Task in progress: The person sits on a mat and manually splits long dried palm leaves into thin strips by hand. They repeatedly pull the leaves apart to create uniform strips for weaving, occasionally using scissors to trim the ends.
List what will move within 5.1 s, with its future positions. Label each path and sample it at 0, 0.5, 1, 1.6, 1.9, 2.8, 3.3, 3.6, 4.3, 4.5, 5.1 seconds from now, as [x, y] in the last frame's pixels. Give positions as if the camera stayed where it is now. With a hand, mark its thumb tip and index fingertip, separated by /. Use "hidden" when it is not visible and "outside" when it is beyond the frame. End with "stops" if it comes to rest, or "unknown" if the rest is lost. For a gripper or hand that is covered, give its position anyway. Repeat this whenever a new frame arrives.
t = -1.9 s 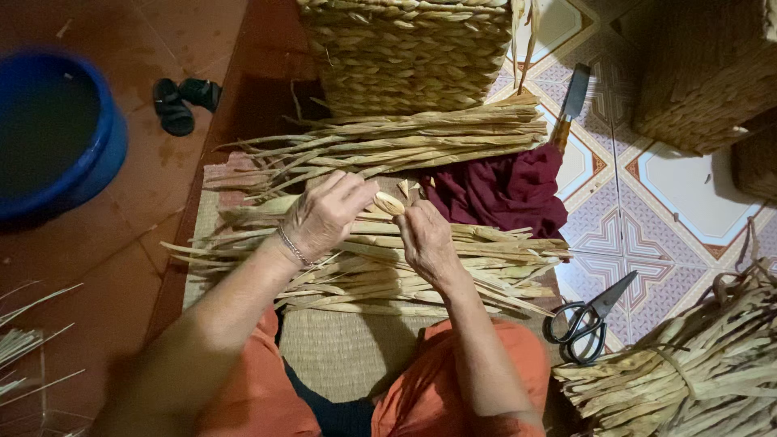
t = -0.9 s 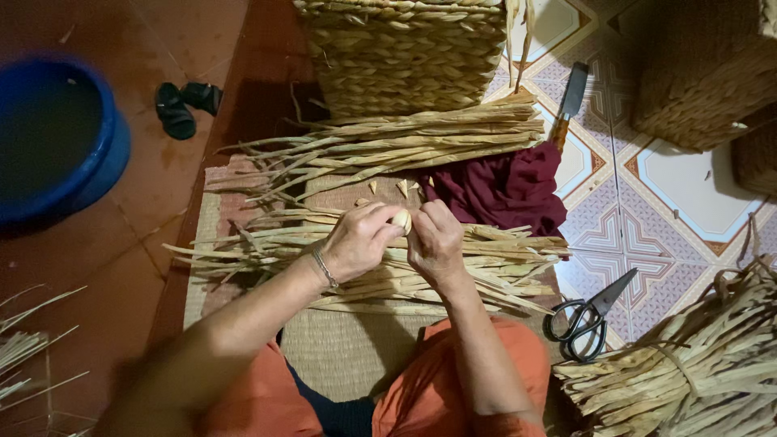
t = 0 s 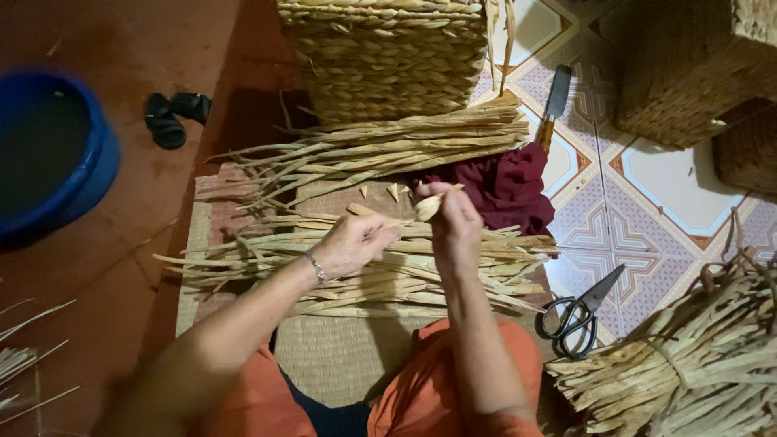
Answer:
long dried palm leaf: [410, 217] [434, 248] [430, 249] [410, 230] [397, 229] [358, 223] [357, 185] [386, 124] hidden hidden hidden
long dried palm leaf: hidden hidden hidden hidden hidden hidden hidden hidden hidden [407, 213] [231, 173]
left hand: [393, 237]/[396, 234] [416, 267]/[403, 272] [402, 266]/[398, 274] [348, 235]/[340, 244] [326, 226]/[326, 230] [314, 212]/[321, 209] [269, 173]/[272, 174] [292, 131]/[302, 125] [402, 235]/[402, 224] [397, 221]/[394, 211] [305, 186]/[315, 179]
right hand: [452, 191]/[433, 187] [489, 183]/[485, 202] [515, 183]/[503, 191] [554, 190]/[541, 193] [578, 196]/[566, 200] [483, 187]/[530, 162] [462, 208]/[456, 206] [502, 124]/[488, 115] [535, 173]/[530, 164] [488, 192]/[489, 177] [387, 233]/[379, 215]

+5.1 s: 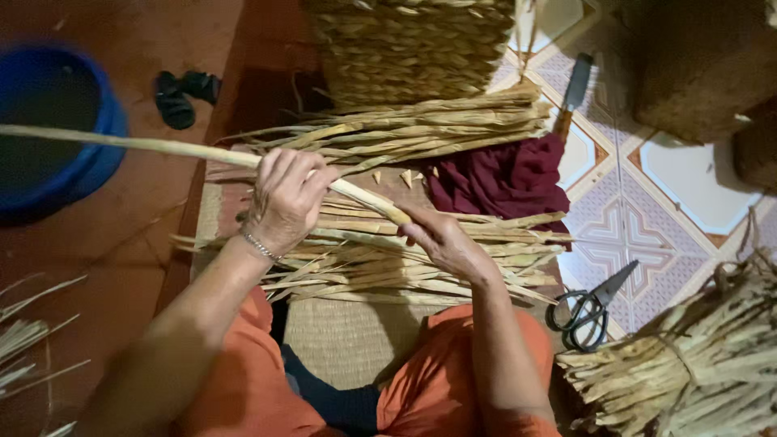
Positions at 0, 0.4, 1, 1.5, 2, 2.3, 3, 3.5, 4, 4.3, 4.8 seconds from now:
long dried palm leaf: [249, 160] [268, 174] [247, 156] [371, 224] [256, 216] [383, 224] [314, 247] [390, 221] [383, 212] [388, 208] [300, 220]
left hand: [323, 177]/[334, 170] [353, 213]/[363, 191] [329, 191]/[343, 178] [370, 241]/[369, 237] [339, 204]/[350, 199] [379, 238]/[377, 240] [396, 234]/[394, 208] [386, 225]/[384, 221] [377, 218]/[387, 213] [382, 215]/[390, 188] [367, 224]/[373, 210]
right hand: [404, 227]/[396, 208] [390, 234]/[387, 213] [384, 232]/[384, 234] [401, 219]/[403, 221] [385, 222]/[393, 230] [403, 218]/[403, 218] [404, 225]/[406, 223] [398, 226]/[395, 220] [402, 217]/[398, 208] [417, 208]/[415, 193] [486, 178]/[490, 175]

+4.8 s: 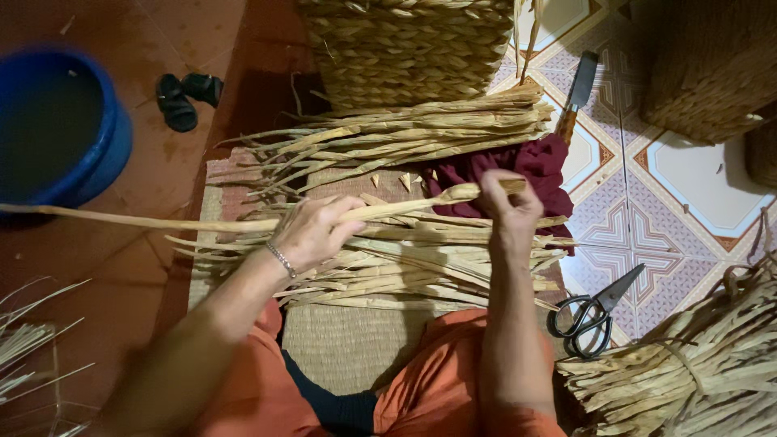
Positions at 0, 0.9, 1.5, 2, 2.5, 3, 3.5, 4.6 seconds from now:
long dried palm leaf: [297, 222] [260, 142] [363, 207] [373, 221] [387, 223] [295, 254] [291, 258] [285, 209]
left hand: [365, 226]/[371, 212] [346, 196]/[354, 184] [356, 213]/[353, 189] [366, 222]/[370, 224] [385, 234]/[393, 213] [389, 231]/[386, 219] [380, 215]/[385, 212] [346, 205]/[355, 202]
right hand: [484, 178]/[489, 175] [396, 224]/[395, 229] [395, 218]/[389, 201] [402, 222]/[402, 221] [404, 222]/[399, 219] [401, 228]/[394, 216] [397, 220]/[392, 220] [415, 212]/[413, 217]

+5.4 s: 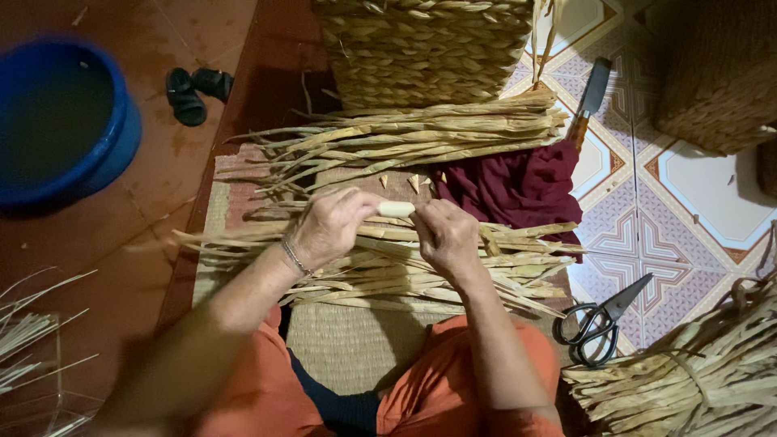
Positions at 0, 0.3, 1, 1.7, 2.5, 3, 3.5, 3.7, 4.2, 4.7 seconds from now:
long dried palm leaf: [391, 209] [404, 217] [402, 221] [374, 204] [392, 217] [386, 206] [403, 221] [402, 225] [399, 223] [388, 199]
left hand: [371, 206]/[373, 202] [395, 223]/[396, 217] [396, 224]/[402, 211] [358, 209]/[360, 200] [369, 218]/[367, 226] [370, 203]/[371, 197] [396, 236]/[396, 212] [398, 236]/[403, 207] [398, 231]/[402, 209] [360, 189]/[365, 187]
right hand: [413, 214]/[416, 214] [420, 215]/[420, 220] [413, 220]/[412, 222] [450, 206]/[452, 178] [418, 211]/[419, 223] [404, 218]/[404, 210] [416, 218]/[409, 212] [416, 222]/[407, 208] [411, 223]/[407, 215] [395, 223]/[399, 206]

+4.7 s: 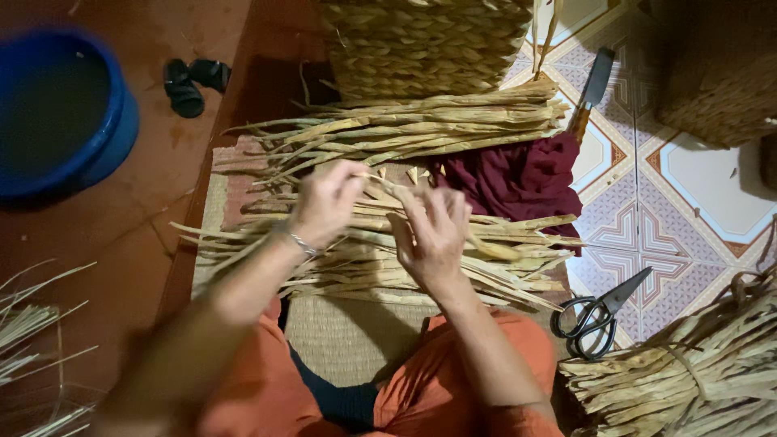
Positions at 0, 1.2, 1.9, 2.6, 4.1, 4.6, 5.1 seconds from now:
black-handled scissors: [600, 312] [600, 312] [600, 312] [600, 312] [627, 286] [408, 281] [398, 281]
long dried palm leaf: [386, 187] [421, 310] [422, 222] [455, 246] [394, 211] [389, 237] [391, 247]
left hand: [358, 177]/[363, 175] [410, 323]/[403, 324] [408, 235]/[409, 201] [444, 274]/[451, 266] [386, 191]/[391, 178] [384, 203]/[387, 198] [383, 206]/[387, 209]
right hand: [393, 211]/[397, 195] [611, 197]/[600, 192] [481, 190]/[490, 185] [474, 262]/[480, 249] [610, 296]/[612, 280] [403, 300]/[423, 251] [383, 299]/[414, 258]

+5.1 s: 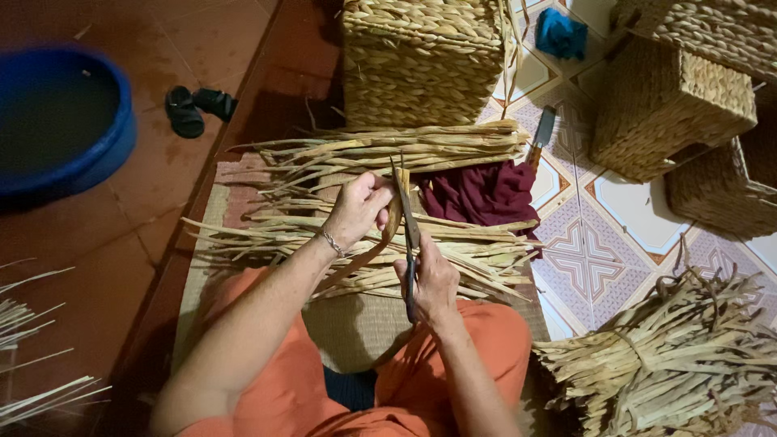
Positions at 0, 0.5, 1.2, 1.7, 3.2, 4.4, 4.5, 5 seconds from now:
black-handled scissors: [408, 237] [446, 250] [558, 265] [547, 271] [544, 260] stops
long dried palm leaf: [385, 235] [378, 222] [331, 116] [398, 128] hidden hidden hidden hidden
long dried palm leaf: hidden hidden hidden hidden [316, 166] [374, 207] [361, 209] [325, 196]
left hand: [389, 190]/[391, 194] [389, 188]/[390, 196] [433, 134]/[454, 126] [479, 153]/[484, 145] [348, 170]/[353, 168] [374, 209]/[372, 219] [373, 199]/[373, 206] [361, 189]/[375, 176]
right hand: [393, 257]/[414, 228] [434, 255]/[442, 238] [547, 278]/[569, 277] [541, 275]/[555, 274] [412, 209]/[409, 207] [410, 205]/[410, 196] [406, 203]/[406, 195] [396, 224]/[390, 233]

